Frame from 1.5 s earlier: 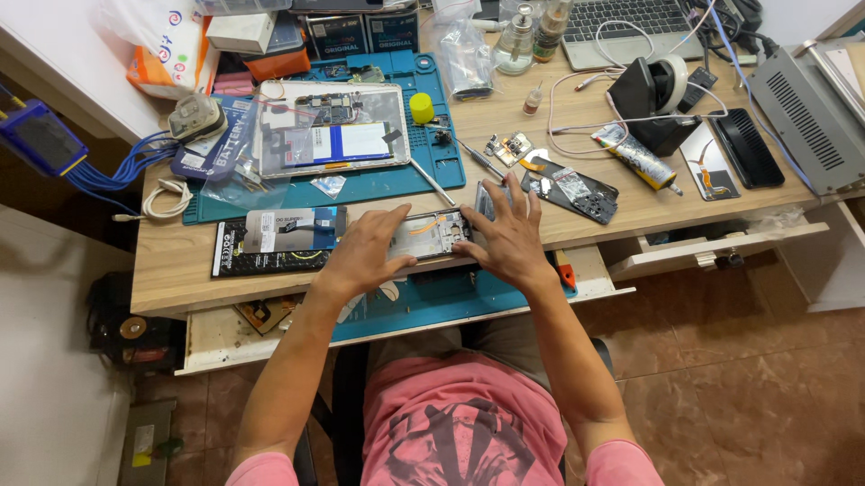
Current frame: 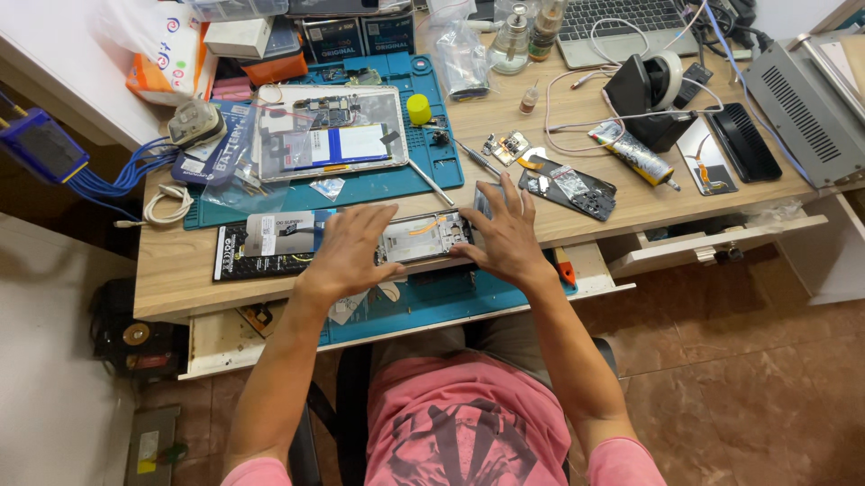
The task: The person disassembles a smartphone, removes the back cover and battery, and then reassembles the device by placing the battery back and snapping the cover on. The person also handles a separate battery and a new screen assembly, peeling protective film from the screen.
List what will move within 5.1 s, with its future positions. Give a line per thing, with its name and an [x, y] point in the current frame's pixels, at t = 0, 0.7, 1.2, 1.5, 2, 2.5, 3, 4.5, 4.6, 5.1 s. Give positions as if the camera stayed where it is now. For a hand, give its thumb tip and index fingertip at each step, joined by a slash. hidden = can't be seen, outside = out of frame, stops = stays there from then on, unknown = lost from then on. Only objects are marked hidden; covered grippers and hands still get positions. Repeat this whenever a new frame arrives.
phone mid-frame with copper strip: [423, 238] [419, 195] [453, 139] [447, 113] [420, 98] [401, 105] [447, 234] [447, 253] [448, 254] [444, 248]
left hand: [403, 271]/[398, 208] [410, 213]/[445, 193] [445, 170]/[464, 149] [432, 142]/[460, 127] [401, 127]/[436, 117] [389, 133]/[427, 125] [424, 291]/[423, 207] [451, 258]/[444, 250] [451, 259]/[443, 251] [447, 243]/[433, 223]
right hand: [452, 249]/[461, 213] [433, 291]/[450, 248] [470, 214]/[477, 200] [462, 194]/[472, 178] [437, 176]/[445, 156] [420, 180]/[424, 162] [442, 270]/[449, 218] [455, 251]/[453, 239] [454, 252]/[453, 242] [455, 241]/[444, 224]

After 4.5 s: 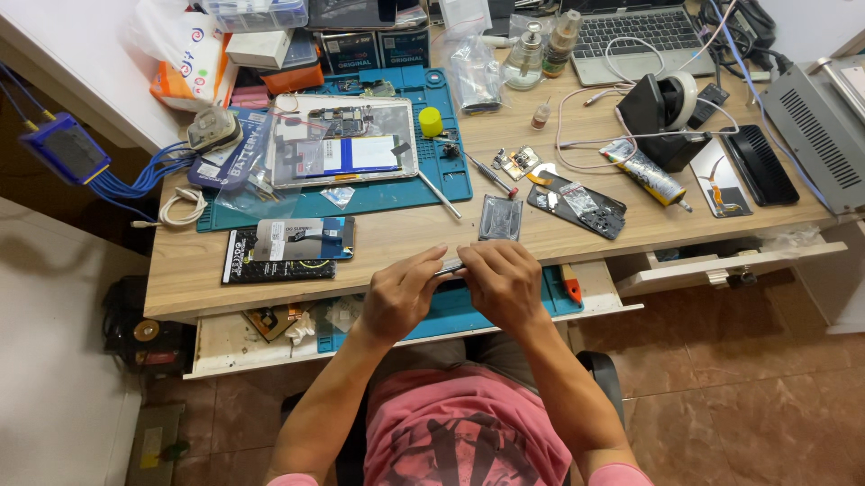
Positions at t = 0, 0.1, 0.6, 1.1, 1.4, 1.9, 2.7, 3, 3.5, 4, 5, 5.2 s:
phone mid-frame with copper strip: [450, 267] [451, 269] [447, 262] [449, 261] [445, 257] [445, 257] [451, 255] [454, 253] [451, 251] [450, 248] [449, 241] [451, 239]
left hand: [454, 272]/[447, 264] [453, 273]/[446, 265] [450, 257]/[437, 237] [453, 262]/[442, 256] [454, 259]/[441, 252] [453, 257]/[439, 252] [458, 255]/[444, 248] [462, 252]/[450, 248] [459, 248]/[446, 243] [459, 245]/[447, 240] [451, 237]/[441, 235] [452, 242]/[442, 240]
right hand: [458, 265]/[457, 253] [457, 266]/[457, 257] [458, 256]/[449, 239] [457, 255]/[454, 250] [452, 257]/[451, 245] [455, 256]/[456, 247] [463, 256]/[463, 246] [465, 254]/[465, 243] [462, 252]/[462, 240] [462, 250]/[460, 238] [454, 237]/[459, 236] [459, 242]/[462, 241]

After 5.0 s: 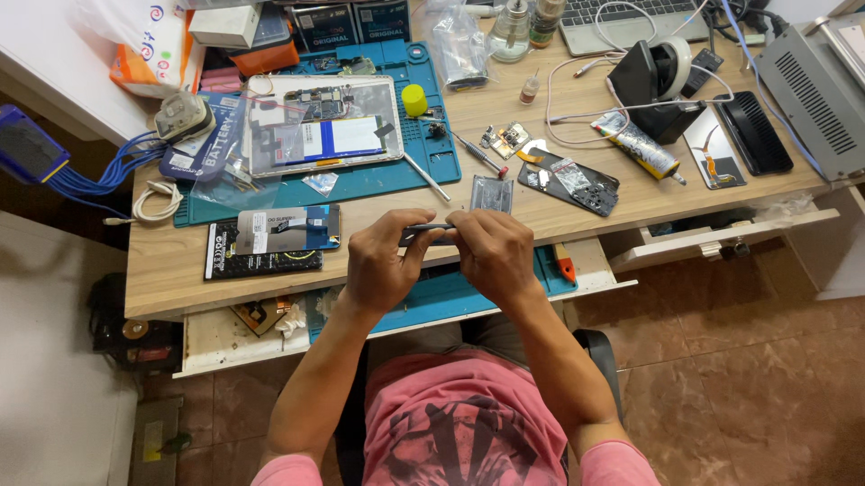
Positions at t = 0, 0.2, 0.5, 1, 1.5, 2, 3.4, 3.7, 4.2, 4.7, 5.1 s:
phone mid-frame with copper strip: [438, 228] [440, 225] [450, 228] [448, 234] [433, 180] [430, 125] [341, 168] [210, 272] [249, 308] [265, 294] [266, 294]
replacement screen with black printed film: [288, 229] [288, 229] [288, 229] [288, 229] [288, 229] [288, 229] [288, 229] [288, 229] [270, 238] [272, 233] [278, 234]
left hand: [440, 224]/[429, 223] [442, 229]/[431, 228] [440, 246]/[423, 246] [410, 252]/[441, 235] [421, 195]/[427, 174] [419, 150]/[422, 123] [322, 174]/[356, 151] [219, 299]/[208, 234] [253, 325]/[249, 276] [266, 310]/[262, 265] [267, 310]/[266, 265]
right hand: [443, 223]/[449, 222] [449, 229]/[452, 227] [465, 223]/[502, 167] [464, 202]/[468, 162] [423, 256]/[440, 201] [421, 200]/[441, 151] [364, 241]/[361, 215] [360, 232]/[352, 211] [289, 222]/[284, 208] [288, 221]/[293, 213] [286, 215]/[297, 209]

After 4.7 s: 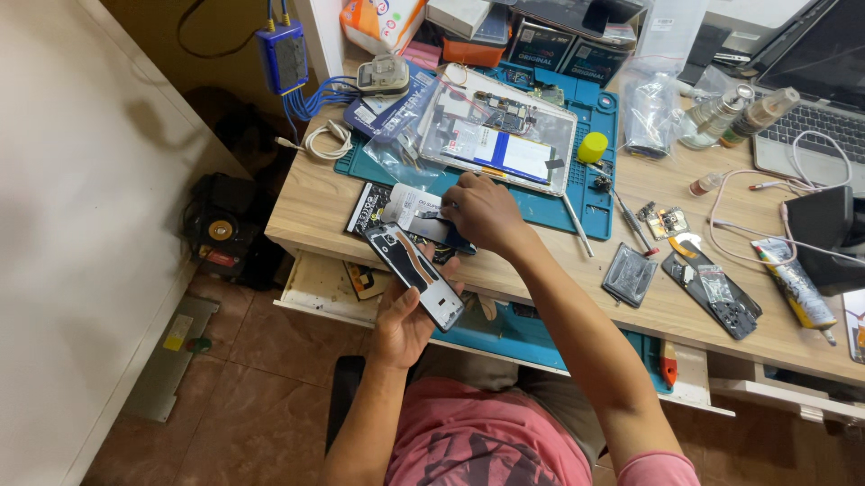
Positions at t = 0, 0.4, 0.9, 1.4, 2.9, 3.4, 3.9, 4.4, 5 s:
phone mid-frame with copper strip: [415, 275] [415, 276] [419, 274] [483, 272] [552, 280] [551, 278] [535, 275] [542, 279] [577, 288]
replacement screen with black printed film: [430, 217] [438, 222] [473, 214] [614, 237] [684, 308] [662, 283] [624, 286] [600, 293] [611, 306]
left hand: [416, 293]/[418, 246] [416, 292]/[421, 248] [418, 290]/[428, 247] [484, 298]/[494, 249] [565, 337]/[555, 258] [569, 332]/[539, 249] [563, 333]/[529, 251] [575, 344]/[546, 267] [581, 331]/[568, 249]
right hand: [444, 212]/[448, 206] [449, 207]/[456, 204] [479, 197]/[478, 209] [634, 231]/[588, 222] [637, 350]/[681, 276] [609, 320]/[660, 249] [580, 317]/[618, 245] [569, 327]/[582, 262] [580, 331]/[592, 270]

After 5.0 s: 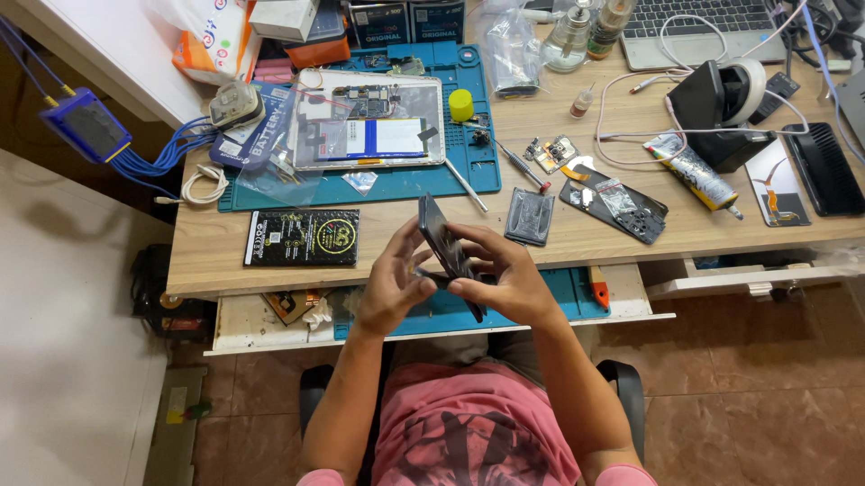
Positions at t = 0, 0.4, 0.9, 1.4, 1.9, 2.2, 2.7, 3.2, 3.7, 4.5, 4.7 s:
replacement screen with black printed film: [453, 257] [446, 254] [448, 259] [448, 262] [453, 262] [449, 258] [429, 243] [424, 244] [437, 259] [448, 257] [447, 258]
left hand: [437, 289]/[427, 213] [455, 281]/[438, 208] [458, 285]/[439, 213] [458, 285]/[437, 216] [463, 285]/[446, 218] [457, 268]/[441, 214] [395, 223]/[429, 204] [390, 226]/[425, 200] [445, 276]/[431, 209] [455, 279]/[436, 209] [450, 272]/[433, 208]
right hand: [450, 288]/[448, 226] [450, 294]/[446, 230] [453, 301]/[446, 236] [453, 299]/[443, 241] [454, 311]/[443, 241] [472, 305]/[445, 237] [479, 278]/[482, 257] [477, 277]/[474, 262] [452, 299]/[452, 253] [460, 295]/[470, 240] [460, 295]/[471, 239]

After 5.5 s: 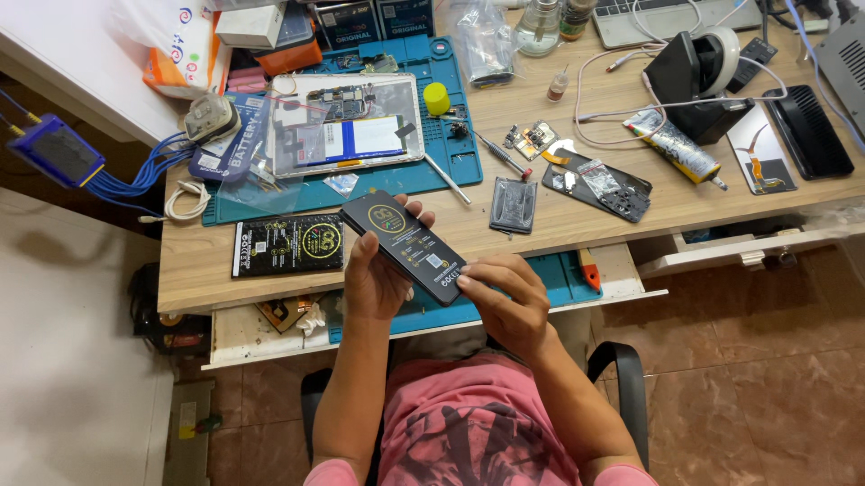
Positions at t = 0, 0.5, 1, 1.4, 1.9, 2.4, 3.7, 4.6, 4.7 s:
phone mid-frame with copper strip: hidden hidden hidden hidden [418, 269] [432, 277] [445, 282] [415, 255] [412, 253]
replacement screen with black printed film: [406, 247] [403, 251] [404, 253] [408, 256] [423, 265] [440, 274] [450, 280] [417, 251] [415, 249]
left hand: [371, 233]/[402, 195] [369, 242]/[402, 197] [368, 244]/[405, 195] [386, 254]/[404, 198] [422, 279]/[413, 210] [456, 307]/[429, 223] [475, 315]/[444, 228] [401, 232]/[413, 201] [389, 227]/[410, 199]
right hand: [462, 282]/[453, 281] [449, 300]/[440, 290] [453, 302]/[441, 294] [454, 318]/[440, 292] [469, 364]/[448, 284] [478, 376]/[449, 277] [472, 382]/[445, 275] [455, 342]/[444, 267] [458, 301]/[450, 269]

